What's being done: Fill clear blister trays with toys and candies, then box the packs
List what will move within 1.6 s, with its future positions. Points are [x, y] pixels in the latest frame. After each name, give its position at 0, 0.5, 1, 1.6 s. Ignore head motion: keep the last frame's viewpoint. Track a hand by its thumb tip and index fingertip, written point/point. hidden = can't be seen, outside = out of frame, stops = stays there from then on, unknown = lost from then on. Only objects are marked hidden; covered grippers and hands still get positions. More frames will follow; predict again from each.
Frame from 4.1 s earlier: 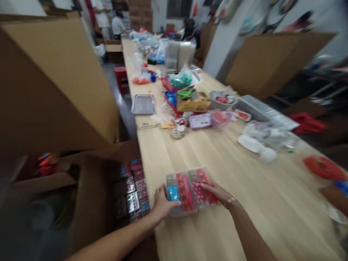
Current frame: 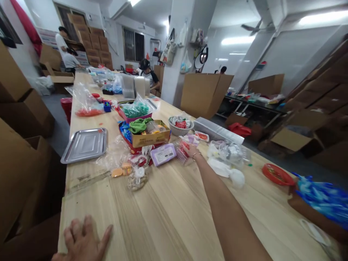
stack of red blister packs: hidden [183, 233] outside hidden
left hand: [105, 225]/[89, 219] [102, 227]/[87, 221] outside unknown

